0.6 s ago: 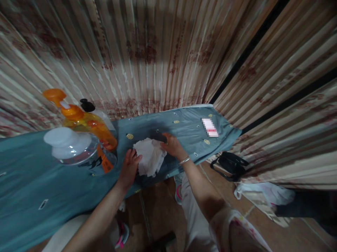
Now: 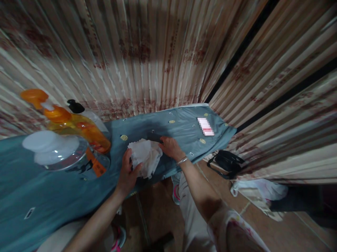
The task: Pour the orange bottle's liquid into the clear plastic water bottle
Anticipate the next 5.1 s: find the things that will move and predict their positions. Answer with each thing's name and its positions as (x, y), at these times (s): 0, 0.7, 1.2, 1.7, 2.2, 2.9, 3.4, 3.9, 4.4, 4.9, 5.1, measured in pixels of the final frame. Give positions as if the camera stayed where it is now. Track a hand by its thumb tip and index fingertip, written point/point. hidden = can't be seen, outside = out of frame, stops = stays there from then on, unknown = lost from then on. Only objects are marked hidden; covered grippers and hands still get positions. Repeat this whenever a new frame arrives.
white paper tissue: (146, 157) (145, 157) (146, 157) (146, 157) (145, 158) (143, 159) (142, 160) (140, 163) (136, 163) (143, 161) (142, 161)
left hand: (141, 162)/(132, 150) (141, 162)/(133, 150) (140, 161)/(133, 150) (141, 162)/(133, 150) (135, 160)/(127, 150) (139, 161)/(137, 154) (134, 162)/(133, 152) (131, 164)/(126, 151) (128, 160)/(126, 151) (135, 158)/(130, 147) (136, 159)/(130, 146)
right hand: (160, 144)/(160, 141) (160, 143)/(159, 141) (160, 141)/(159, 143) (159, 145)/(160, 145) (154, 145)/(153, 145) (150, 149)/(147, 146) (133, 160)/(135, 161) (132, 156)/(134, 159) (128, 161)/(125, 162) (147, 150)/(148, 154) (147, 149)/(151, 155)

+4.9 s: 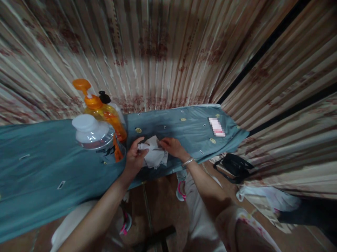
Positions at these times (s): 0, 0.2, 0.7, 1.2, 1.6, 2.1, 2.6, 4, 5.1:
white paper tissue: (154, 153) (155, 152) (153, 147) (154, 152) (156, 140) (160, 150) (163, 142) (158, 148) (140, 157)
clear plastic water bottle: (98, 140) (98, 140) (98, 140) (98, 140) (98, 140) (98, 140) (98, 140) (98, 140) (109, 141)
left hand: (149, 149)/(144, 138) (150, 149)/(145, 137) (144, 147)/(139, 136) (149, 153)/(145, 139) (150, 151)/(153, 141) (148, 159)/(153, 148) (146, 137)/(151, 135) (106, 165)/(109, 164) (124, 151)/(98, 137)
right hand: (158, 143)/(159, 147) (159, 142)/(162, 148) (166, 137)/(164, 133) (164, 144)/(162, 138) (172, 139)/(167, 137) (173, 146)/(167, 142) (176, 126)/(173, 124) (146, 149)/(149, 138) (142, 142)/(138, 144)

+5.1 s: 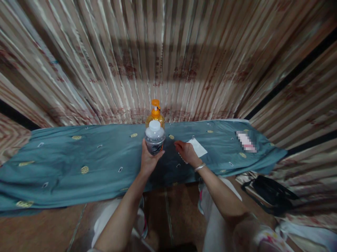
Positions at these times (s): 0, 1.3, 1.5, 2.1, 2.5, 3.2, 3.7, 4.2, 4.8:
clear plastic water bottle: (155, 140) (154, 145) (154, 146) (155, 146) (155, 145) (154, 145) (155, 146) stops
left hand: (162, 150)/(145, 137) (163, 155)/(153, 146) stops
right hand: (177, 145)/(173, 147) (142, 132)/(147, 128) (141, 133)/(145, 129) (145, 135)/(155, 130) (146, 134)/(153, 132) (146, 134)/(153, 131) (145, 134)/(155, 129) (145, 134)/(155, 128) (146, 134)/(153, 124)

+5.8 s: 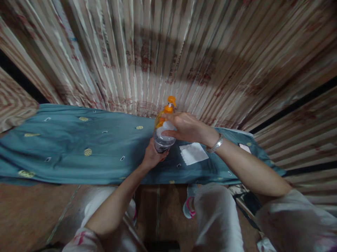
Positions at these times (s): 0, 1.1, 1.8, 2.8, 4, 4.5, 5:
white bottle cap: (168, 127) (168, 126) (168, 126) (168, 126) (184, 130) (172, 157) (170, 160)
right hand: (164, 132)/(164, 122) (165, 129)/(169, 124) (165, 132)/(165, 125) (164, 131)/(167, 124) (181, 135)/(176, 128) (172, 161)/(170, 154) (169, 163)/(168, 158)

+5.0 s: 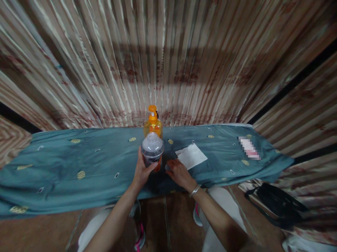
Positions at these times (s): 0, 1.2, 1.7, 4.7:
orange pump bottle: (153, 126) (155, 128) (162, 129) (192, 142)
right hand: (167, 172)/(165, 166) (156, 143)/(158, 132) (163, 146)/(164, 135) (187, 134)/(194, 126)

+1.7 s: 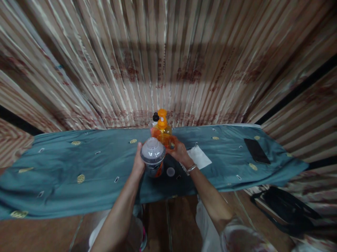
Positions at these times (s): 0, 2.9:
orange pump bottle: (164, 132) (196, 146)
left hand: (139, 139)/(150, 141) (195, 162)/(184, 148)
right hand: (165, 149)/(166, 137) (191, 138)/(198, 129)

